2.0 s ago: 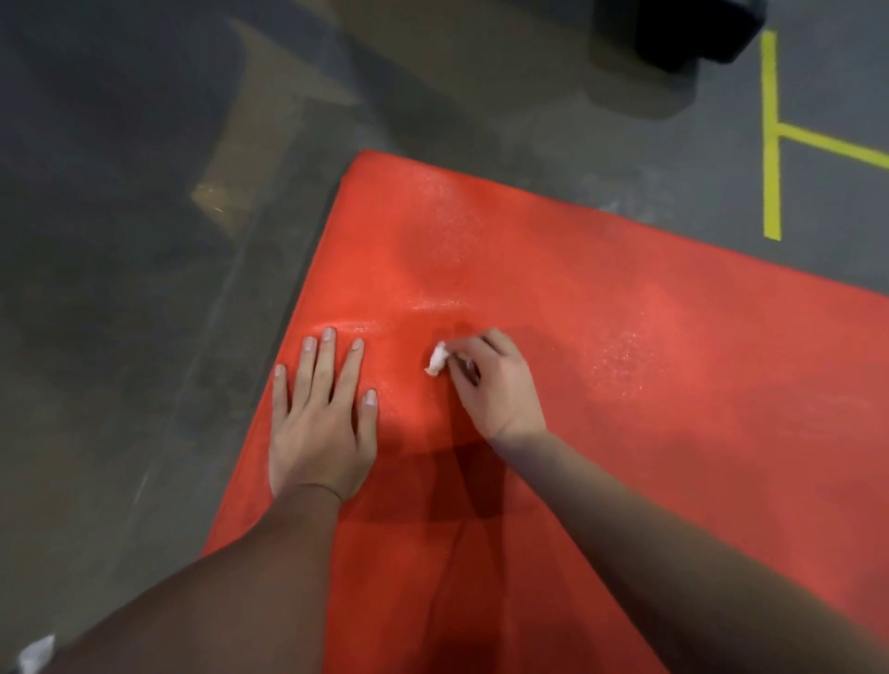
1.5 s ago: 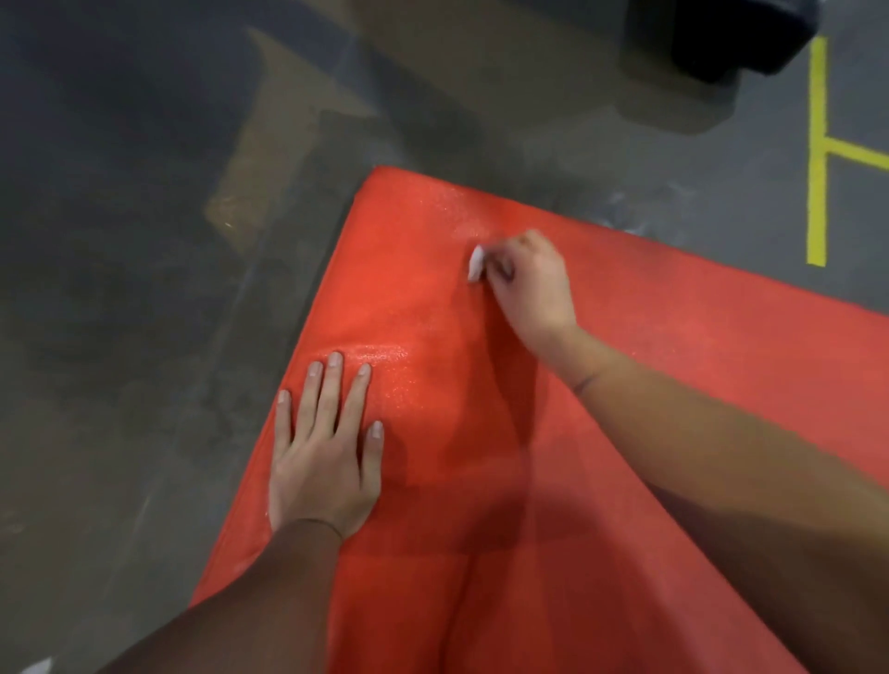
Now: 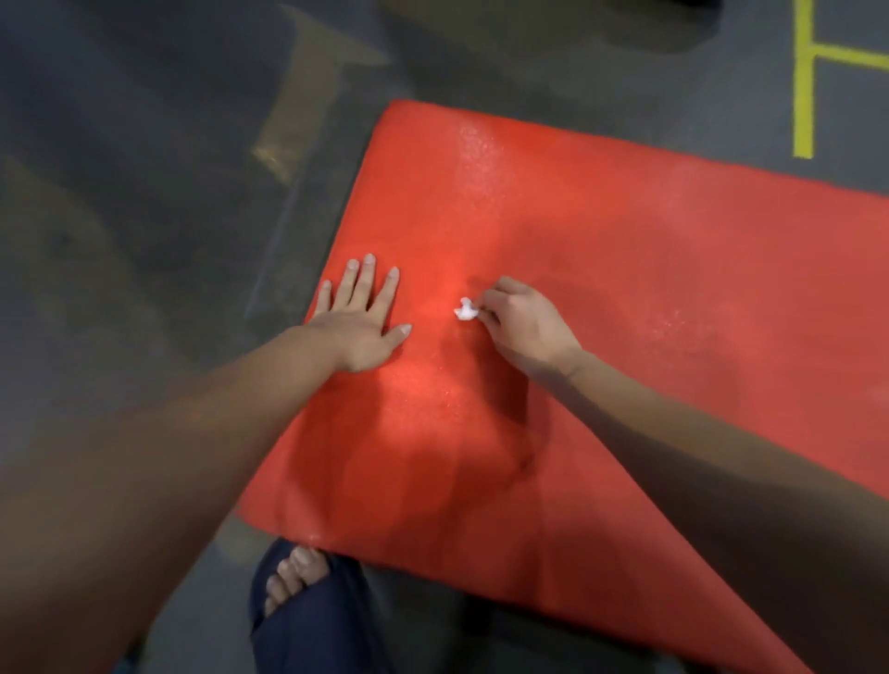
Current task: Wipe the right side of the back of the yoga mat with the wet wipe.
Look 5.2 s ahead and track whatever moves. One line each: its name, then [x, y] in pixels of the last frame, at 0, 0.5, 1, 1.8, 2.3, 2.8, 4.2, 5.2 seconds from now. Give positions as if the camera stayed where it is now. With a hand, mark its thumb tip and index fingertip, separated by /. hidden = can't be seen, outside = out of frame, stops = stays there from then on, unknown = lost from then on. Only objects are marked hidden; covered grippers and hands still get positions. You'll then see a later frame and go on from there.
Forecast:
small crumpled white wet wipe: [467, 310] [483, 333] [434, 468] [438, 483] [452, 472] [443, 477] [444, 584] [460, 377]
left hand: [407, 321]/[391, 265] [427, 364]/[394, 290] [426, 390]/[381, 331] [435, 407]/[386, 337] [413, 382]/[381, 333] [369, 361]/[274, 357] [429, 357]/[410, 309] [426, 296]/[413, 267]
right hand: [482, 311]/[481, 317] [496, 339]/[491, 338] [446, 470]/[436, 467] [448, 473]/[436, 484] [465, 464]/[455, 465] [453, 473]/[449, 472] [465, 591]/[471, 589] [469, 375]/[469, 376]

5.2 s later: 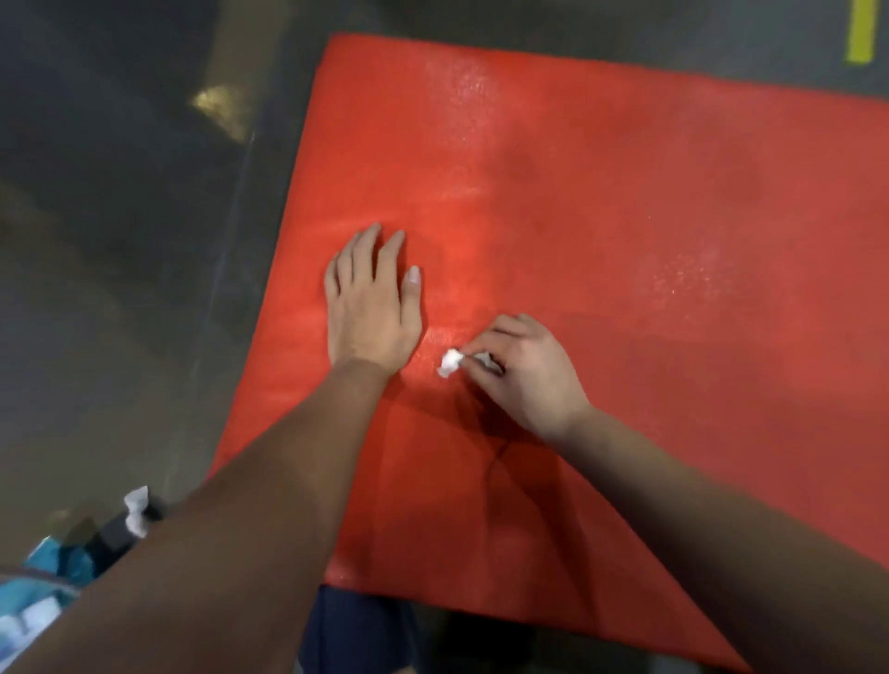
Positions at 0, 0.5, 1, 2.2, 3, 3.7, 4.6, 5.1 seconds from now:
small crumpled white wet wipe: [451, 361] [464, 297] [478, 180] [507, 216] [501, 348] [499, 459] [504, 493] [521, 381]
left hand: [408, 270]/[392, 237] [414, 276]/[390, 235] [418, 276]/[391, 237] [415, 273]/[389, 237] [444, 339]/[412, 269] [447, 375]/[409, 309] [441, 373]/[407, 312] [440, 358]/[408, 314]
right hand: [462, 358]/[462, 359] [475, 294]/[475, 296] [495, 187]/[496, 186] [530, 221]/[522, 219] [517, 347]/[515, 354] [506, 457]/[506, 458] [518, 495]/[508, 493] [544, 379]/[535, 379]

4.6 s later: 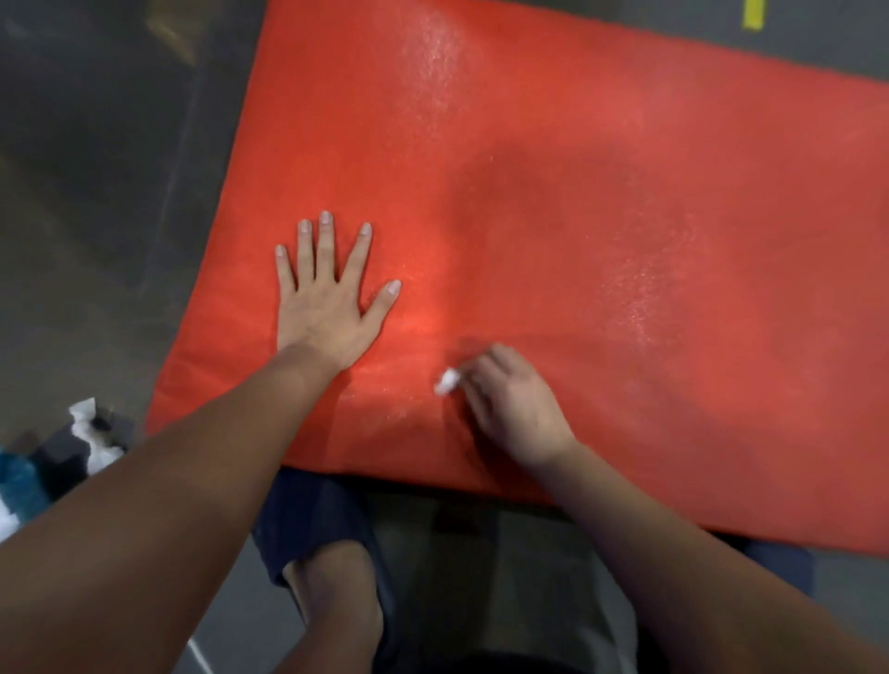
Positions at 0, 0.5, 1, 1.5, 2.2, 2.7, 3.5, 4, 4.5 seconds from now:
small crumpled white wet wipe: [449, 381] [465, 287] [472, 263] [479, 227] [492, 66] [544, 4] [515, 138] [506, 215] [503, 266]
left hand: [392, 280]/[359, 224] [391, 266]/[361, 229] [421, 198]/[398, 168] [442, 130]/[419, 82] [439, 135]/[418, 86] [441, 134]/[419, 86] [445, 128]/[421, 83] [456, 234]/[409, 173] [450, 266]/[392, 209]
right hand: [461, 381]/[452, 381] [485, 284]/[477, 285] [485, 264]/[481, 265] [491, 230]/[486, 229] [504, 70]/[493, 63] [562, 5]/[560, 11] [532, 139]/[516, 142] [527, 216]/[513, 213] [522, 267]/[509, 269]

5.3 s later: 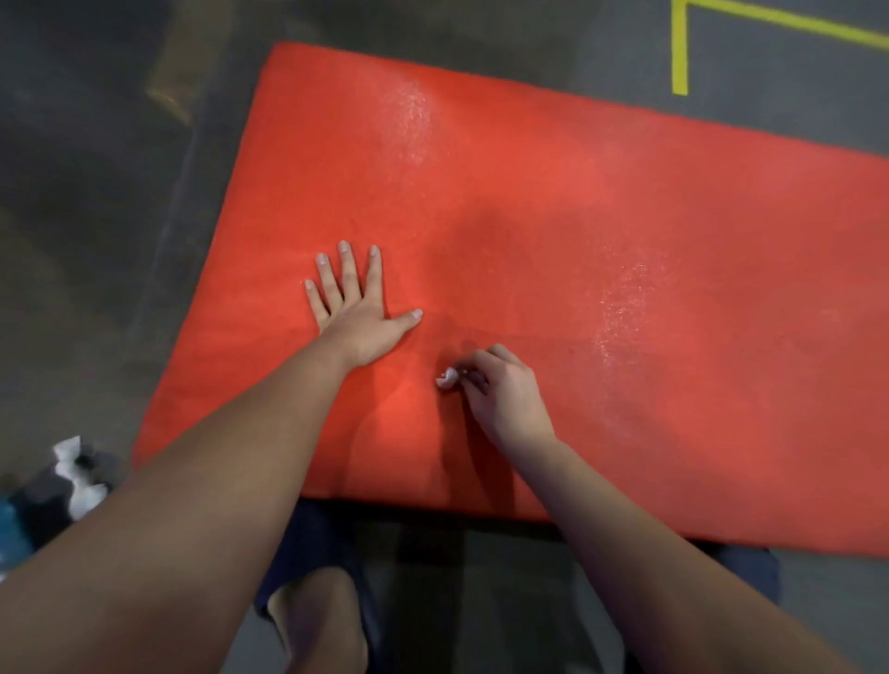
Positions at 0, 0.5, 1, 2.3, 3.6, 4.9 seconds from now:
small crumpled white wet wipe: [449, 377] [442, 442] [465, 494] [479, 272] [519, 115] [506, 252]
left hand: [423, 314]/[375, 249] [422, 322]/[378, 258] [420, 320]/[375, 261] [435, 210]/[398, 183] [454, 179]/[430, 139] [454, 317]/[400, 253]
right hand: [456, 380]/[452, 379] [450, 447]/[452, 447] [482, 495]/[477, 488] [491, 280]/[484, 270] [533, 122]/[525, 122] [520, 253]/[510, 252]

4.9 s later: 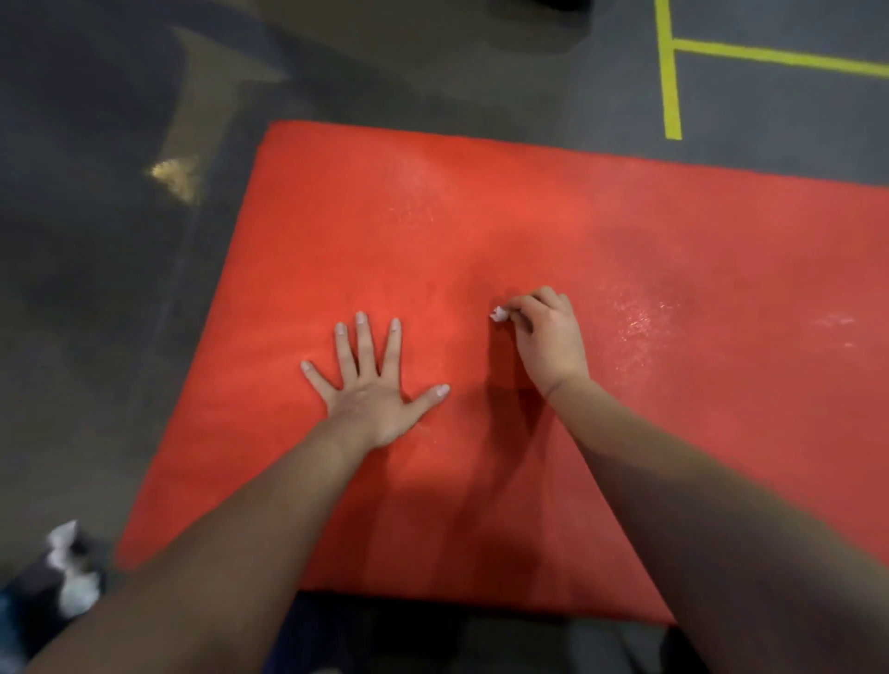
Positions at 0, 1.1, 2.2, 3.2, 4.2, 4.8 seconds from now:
small crumpled white wet wipe: [500, 314] [468, 380] [463, 514] [489, 480] [517, 295] [524, 173]
left hand: [449, 385]/[393, 320] [448, 389]/[394, 323] [445, 387]/[394, 324] [430, 377]/[393, 326] [493, 248]/[478, 202] [487, 252]/[475, 203]
right hand: [514, 315]/[504, 313] [477, 384]/[472, 388] [465, 512]/[473, 513] [502, 477]/[495, 478] [529, 290]/[525, 294] [535, 171]/[534, 179]

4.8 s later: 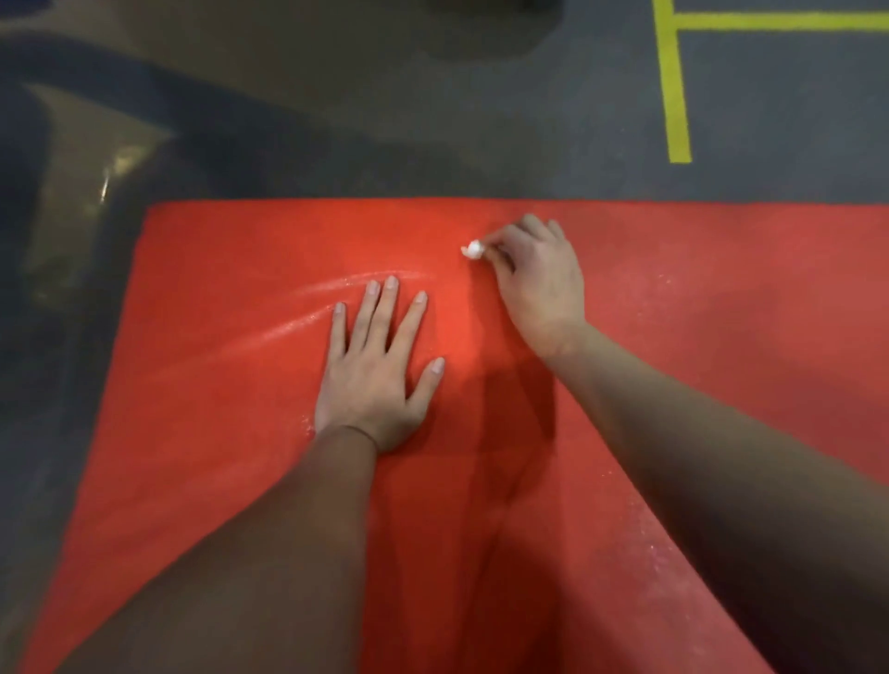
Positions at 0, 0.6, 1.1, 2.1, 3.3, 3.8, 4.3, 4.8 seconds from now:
small crumpled white wet wipe: [474, 250] [493, 278] [492, 335] [490, 547] outside outside [544, 660] [547, 534]
left hand: [434, 360]/[414, 294] [430, 355]/[413, 291] [418, 364]/[393, 309] [414, 506]/[359, 456] [416, 510]/[362, 457] [416, 508]/[362, 457] [415, 511]/[362, 459] [401, 480]/[369, 447]
right hand: [488, 248]/[490, 254] [504, 283]/[508, 289] [490, 335]/[502, 334] [518, 545]/[507, 543] outside outside [567, 665]/[561, 656] [563, 530]/[556, 518]

